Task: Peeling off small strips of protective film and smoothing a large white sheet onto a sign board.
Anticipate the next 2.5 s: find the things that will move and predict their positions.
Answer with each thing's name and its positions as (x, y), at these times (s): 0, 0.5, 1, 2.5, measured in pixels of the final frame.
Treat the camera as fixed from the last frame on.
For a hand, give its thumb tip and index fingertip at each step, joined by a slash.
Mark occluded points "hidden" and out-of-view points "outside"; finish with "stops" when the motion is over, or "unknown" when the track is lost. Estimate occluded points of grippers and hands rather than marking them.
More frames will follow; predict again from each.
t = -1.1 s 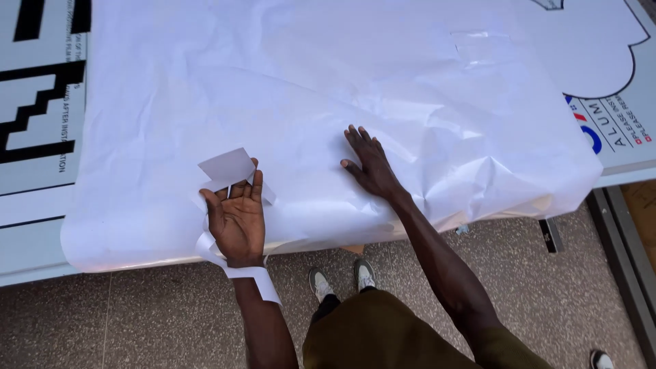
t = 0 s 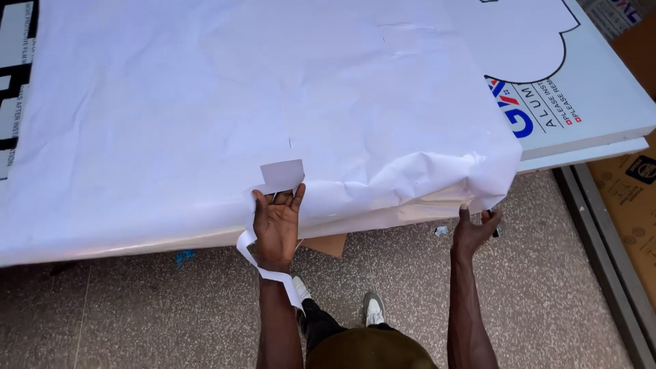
large white sheet: (256, 108) (266, 116) (340, 155) (404, 94)
peeled white film strips: (275, 190) (347, 198) (395, 203) (328, 155)
left hand: (252, 193)/(271, 177) (324, 197)/(347, 176) (371, 205)/(393, 185) (327, 142)/(330, 122)
right hand: (462, 203)/(501, 207) (466, 191)/(485, 188) (523, 192)/(545, 173) (445, 117)/(447, 102)

